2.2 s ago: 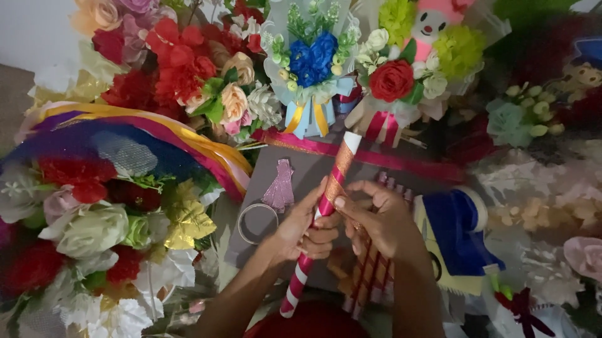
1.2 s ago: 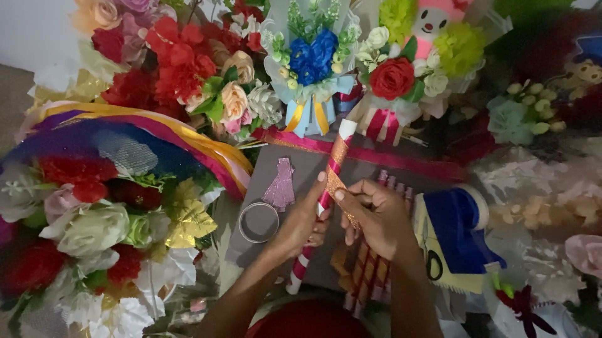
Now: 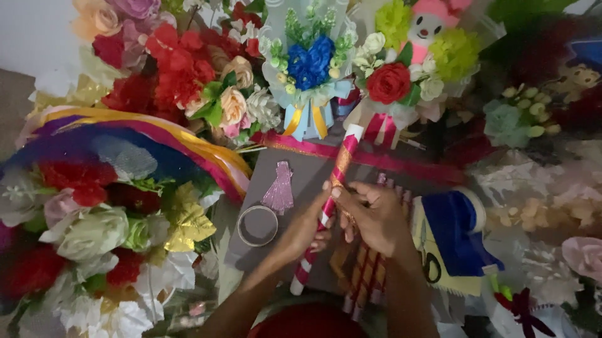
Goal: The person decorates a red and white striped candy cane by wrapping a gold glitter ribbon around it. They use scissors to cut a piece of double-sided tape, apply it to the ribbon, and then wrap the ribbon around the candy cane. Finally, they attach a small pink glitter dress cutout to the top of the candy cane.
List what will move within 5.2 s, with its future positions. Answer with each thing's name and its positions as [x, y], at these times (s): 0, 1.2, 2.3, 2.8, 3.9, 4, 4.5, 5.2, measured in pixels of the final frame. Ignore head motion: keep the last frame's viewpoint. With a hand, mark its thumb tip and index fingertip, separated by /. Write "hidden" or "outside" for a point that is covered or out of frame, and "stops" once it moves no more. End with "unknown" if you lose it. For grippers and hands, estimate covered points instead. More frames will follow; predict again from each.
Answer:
red and white striped stick: [326, 209] [322, 208] [325, 192] [327, 199] [328, 185] [328, 185] [330, 194] [338, 184]
left hand: [330, 180]/[331, 226] [317, 176]/[314, 219] [320, 167]/[318, 216] [320, 179]/[313, 225] [320, 166]/[319, 215] [319, 167]/[317, 215] [320, 178]/[315, 222] [331, 178]/[332, 223]

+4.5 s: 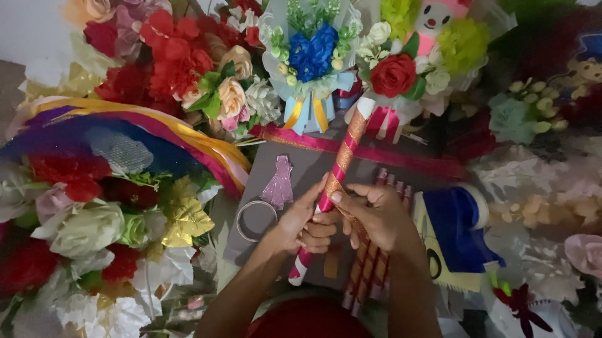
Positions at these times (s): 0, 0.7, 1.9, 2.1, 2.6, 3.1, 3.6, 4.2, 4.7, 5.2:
red and white striped stick: [331, 191] [339, 180] [345, 174] [346, 173] [336, 167] [339, 176] [344, 168] [339, 162] [341, 168] [351, 162]
gold glitter ribbon: [337, 188] [344, 182] [345, 177] [346, 175] [337, 177] [337, 181] [342, 174] [337, 175] [339, 175] [348, 169]
left hand: [320, 174]/[315, 218] [332, 174]/[332, 220] [332, 172]/[336, 219] [335, 175]/[333, 220] [325, 162]/[322, 213] [323, 174]/[314, 218] [335, 174]/[334, 220] [326, 163]/[327, 211] [323, 172]/[316, 215] [336, 178]/[339, 217]
right hand: [334, 197]/[329, 194] [339, 190]/[336, 190] [341, 189]/[340, 189] [340, 187]/[339, 190] [339, 190]/[339, 203] [337, 195]/[337, 192] [338, 187]/[336, 187] [338, 190]/[337, 200] [336, 195]/[330, 192] [339, 188]/[341, 196]

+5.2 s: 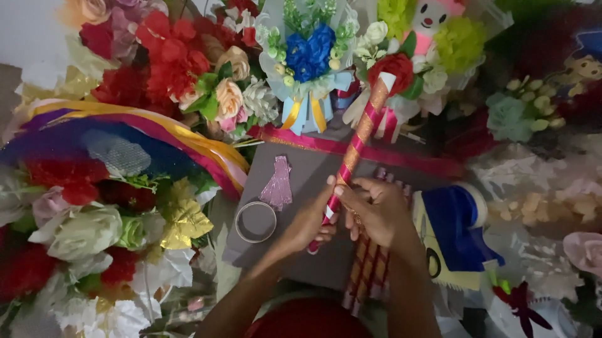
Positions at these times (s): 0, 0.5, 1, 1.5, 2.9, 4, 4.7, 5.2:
red and white striped stick: [350, 162] [340, 154] [346, 158] [352, 159] [357, 154] [348, 145] [360, 143] [356, 138]
gold glitter ribbon: [347, 169] [337, 172] [345, 162] [352, 159] [355, 159] [346, 153] [359, 148] [354, 144]
left hand: [335, 179]/[339, 217] [326, 167]/[327, 213] [325, 170]/[319, 217] [335, 170]/[341, 221] [331, 174]/[325, 223] [325, 165]/[324, 212] [337, 177]/[345, 216] [331, 170]/[334, 210]
right hand: [338, 189]/[340, 197] [340, 192]/[340, 197] [338, 197]/[340, 190] [343, 192]/[343, 192] [342, 198]/[341, 196] [339, 194]/[341, 197] [342, 190]/[345, 185] [339, 192]/[340, 191]

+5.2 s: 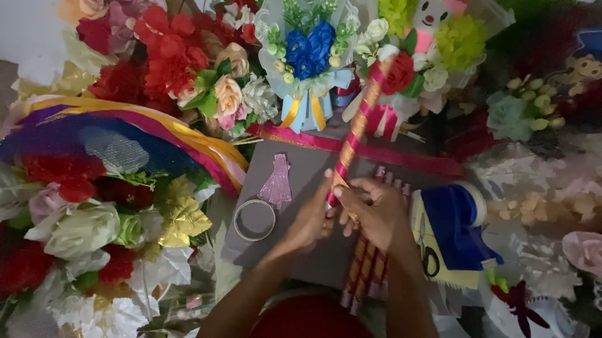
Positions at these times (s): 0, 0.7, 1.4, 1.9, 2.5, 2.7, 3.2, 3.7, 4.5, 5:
red and white striped stick: [356, 136] [355, 138] [364, 133] [354, 130] [365, 134] [362, 131] [366, 129] [361, 121] stops
gold glitter ribbon: [353, 142] [355, 138] [364, 133] [354, 130] [365, 134] [362, 130] [366, 129] [361, 123] stops
left hand: [330, 168]/[333, 208] [326, 172]/[317, 217] [334, 177]/[337, 217] [327, 165]/[327, 211] [333, 173]/[319, 216] [336, 176]/[341, 217] [336, 176]/[344, 215] [330, 165]/[328, 213] [339, 176]/[350, 219] [338, 175]/[348, 213]
right hand: [337, 190]/[339, 189] [334, 197]/[341, 189] [341, 188]/[341, 192] [341, 193]/[340, 202] [339, 196]/[345, 194] [343, 191]/[341, 196] [343, 192]/[343, 193] stops

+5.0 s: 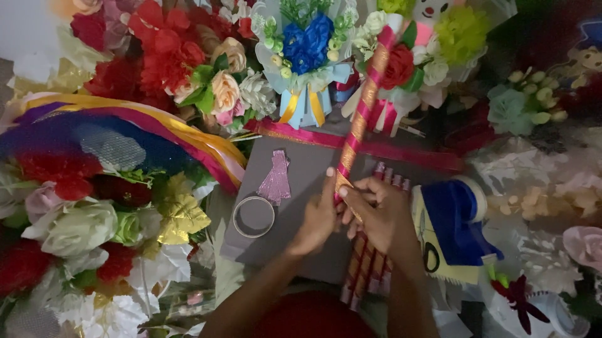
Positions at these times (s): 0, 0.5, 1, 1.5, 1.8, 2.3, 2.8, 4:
red and white striped stick: [362, 115] [363, 115] [365, 116] [362, 110] [355, 101] [366, 111] [334, 128] [259, 158]
gold glitter ribbon: [360, 121] [361, 121] [365, 116] [362, 111] [355, 101] [366, 112] [334, 128] [262, 159]
left hand: [336, 172]/[347, 210] [332, 166]/[335, 213] [341, 175]/[349, 210] [331, 177]/[352, 209] [320, 169]/[339, 209] [325, 173]/[341, 220] [345, 222]/[339, 216] [332, 205]/[335, 192]
right hand: [344, 188]/[344, 193] [344, 193]/[347, 192] [343, 195]/[344, 193] [337, 194]/[338, 195] [337, 199]/[338, 200] [341, 205]/[344, 196] [346, 220]/[346, 211] [352, 192]/[350, 206]

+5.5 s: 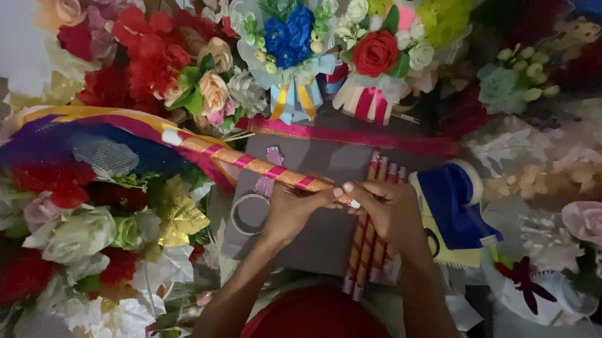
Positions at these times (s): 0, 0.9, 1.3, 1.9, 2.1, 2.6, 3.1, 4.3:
red and white striped stick: [262, 168] [252, 181] [255, 185] [256, 189] [256, 190] [266, 188] [262, 190] [255, 196]
gold glitter ribbon: [262, 168] [259, 183] [255, 185] [261, 190] [263, 191] [270, 189] [266, 190] [260, 196]
left hand: [347, 194]/[337, 190] [342, 205]/[339, 195] [346, 210]/[340, 193] [351, 214]/[342, 199] [348, 218]/[341, 197] [353, 213]/[347, 201] [345, 211]/[344, 200] [348, 222]/[343, 211]
right hand: [348, 187]/[347, 196] [349, 185]/[350, 187] [351, 191]/[352, 188] [350, 199]/[356, 188] [349, 203]/[357, 195] [348, 214]/[355, 198] [397, 233]/[394, 224] [476, 277]/[472, 274]

